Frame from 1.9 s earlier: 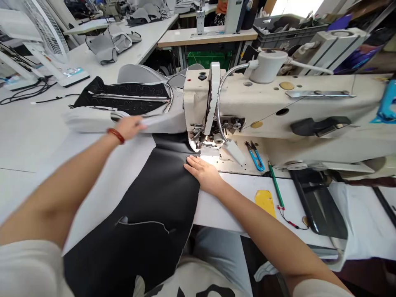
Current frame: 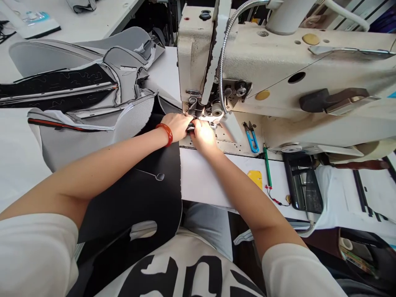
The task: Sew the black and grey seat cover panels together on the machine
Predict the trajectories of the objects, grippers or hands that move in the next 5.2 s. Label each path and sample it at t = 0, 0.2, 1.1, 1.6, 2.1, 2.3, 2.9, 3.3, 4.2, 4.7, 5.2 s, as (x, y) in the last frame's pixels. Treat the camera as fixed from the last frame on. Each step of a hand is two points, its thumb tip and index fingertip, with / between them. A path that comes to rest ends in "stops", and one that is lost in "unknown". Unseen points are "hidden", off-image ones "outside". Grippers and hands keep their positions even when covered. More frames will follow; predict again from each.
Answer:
black fabric panel: (142, 202) (140, 201) (150, 192) (152, 190) (149, 204) (148, 206) (132, 220) (140, 214) (143, 212) (120, 226) (138, 222)
grey seat cover with black quilted section: (87, 99) (87, 99) (97, 97) (96, 96) (99, 113) (97, 112) (90, 115) (107, 124) (104, 119) (73, 122) (85, 132)
left hand: (185, 129)/(187, 124) (182, 127)/(184, 129) (187, 128)/(190, 131) (187, 128)/(188, 130) (189, 134)/(190, 133) (190, 133)/(191, 132) (170, 150)/(175, 144) (186, 145)/(190, 140) (191, 137)/(192, 135) (135, 152)/(143, 126) (182, 178)/(177, 155)
right hand: (193, 129)/(189, 126) (191, 129)/(188, 133) (190, 147)/(182, 143) (190, 155)/(183, 147) (183, 155)/(178, 153) (182, 156)/(176, 153) (172, 197)/(154, 185) (170, 183)/(158, 177) (176, 169)/(166, 163) (154, 161)/(128, 138) unknown

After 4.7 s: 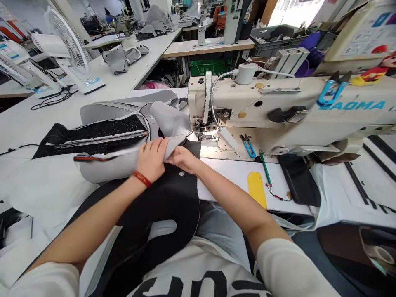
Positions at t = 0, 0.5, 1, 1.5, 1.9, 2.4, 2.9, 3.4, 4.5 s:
black fabric panel: (152, 210) (163, 214) (171, 217) (175, 206) (180, 197) (178, 197) (178, 194) (179, 192) (178, 203)
grey seat cover with black quilted section: (124, 140) (130, 146) (139, 145) (146, 142) (145, 137) (149, 134) (146, 133) (146, 130) (145, 134)
left hand: (161, 158)/(166, 140) (194, 179)/(190, 162) (191, 164)/(192, 155) (196, 153)/(199, 153) (197, 147)/(199, 142) (198, 148)/(199, 153) (196, 146)/(200, 148) (194, 140)/(197, 140) (193, 151)/(200, 147)

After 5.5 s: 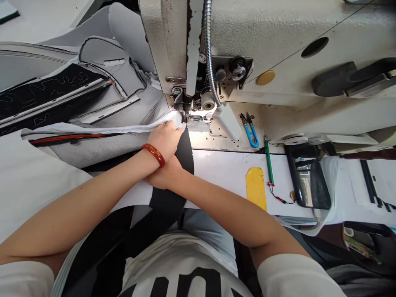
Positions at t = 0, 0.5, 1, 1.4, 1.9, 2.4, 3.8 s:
black fabric panel: (161, 210) (146, 215) (126, 220) (99, 245) (112, 229) (127, 223) (154, 185)
grey seat cover with black quilted section: (87, 103) (89, 98) (40, 106) outside outside outside (84, 132)
left hand: (169, 141)/(179, 134) (179, 132)/(181, 131) (113, 182)/(115, 158) outside unknown

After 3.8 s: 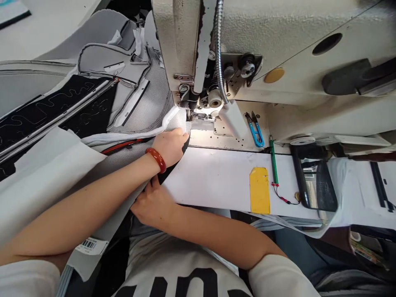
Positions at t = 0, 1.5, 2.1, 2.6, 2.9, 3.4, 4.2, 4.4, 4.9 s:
black fabric panel: (158, 181) (157, 200) (155, 214) (160, 210) (151, 210) (152, 211) (153, 179) (155, 171) (157, 159)
grey seat cover with black quilted section: (93, 128) (92, 135) (90, 133) (89, 130) (92, 127) (98, 128) (100, 105) (100, 96) (101, 90)
left hand: (180, 142)/(185, 139) (180, 140)/(185, 134) (181, 139)/(184, 136) (182, 141)/(186, 135) (181, 140)/(184, 136) (179, 157)/(185, 149) (183, 133)/(188, 135) (184, 129)/(188, 131) (174, 135)/(185, 138)
right hand: (136, 202)/(134, 198) (151, 215)/(150, 202) (159, 202)/(159, 188) (164, 194)/(164, 183) (164, 196)/(162, 187) (172, 191)/(170, 194) (173, 162)/(171, 167) (174, 156)/(172, 161) (172, 155)/(171, 155)

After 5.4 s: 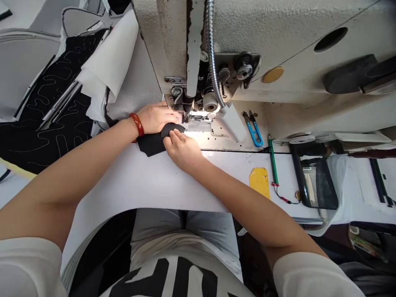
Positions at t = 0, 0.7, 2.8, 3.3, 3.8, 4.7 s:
black fabric panel: (158, 140) (155, 134) outside (128, 214) (145, 199) (151, 179)
grey seat cover with black quilted section: (84, 83) (60, 74) hidden outside (37, 190) (38, 202)
left hand: (174, 119)/(178, 124) (155, 84)/(159, 74) unknown
right hand: (171, 141)/(169, 143) (170, 137)/(168, 139) (39, 233)/(12, 241) outside/(105, 290) (117, 234)/(106, 227) outside

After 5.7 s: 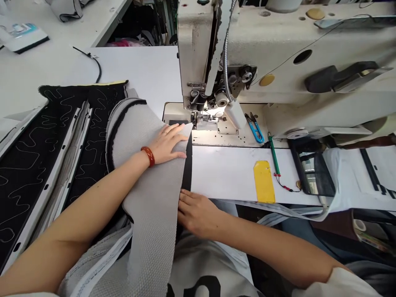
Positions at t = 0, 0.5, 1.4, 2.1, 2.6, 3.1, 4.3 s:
black fabric panel: (187, 177) (189, 175) (192, 168) (192, 168) (193, 169) hidden hidden
grey seat cover with black quilted section: (108, 181) (115, 181) (120, 175) (120, 176) (123, 177) (125, 174) (131, 154)
left hand: (187, 155)/(187, 140) (187, 151)/(191, 137) (194, 148)/(195, 129) (195, 147)/(194, 136) (197, 137)/(195, 129) (194, 149)/(196, 142) (183, 131)/(192, 132)
right hand: (176, 213)/(174, 211) (176, 192)/(172, 182) (182, 192)/(175, 185) (181, 196)/(176, 191) (183, 185)/(179, 184) (172, 204)/(165, 201) (190, 161)/(190, 170)

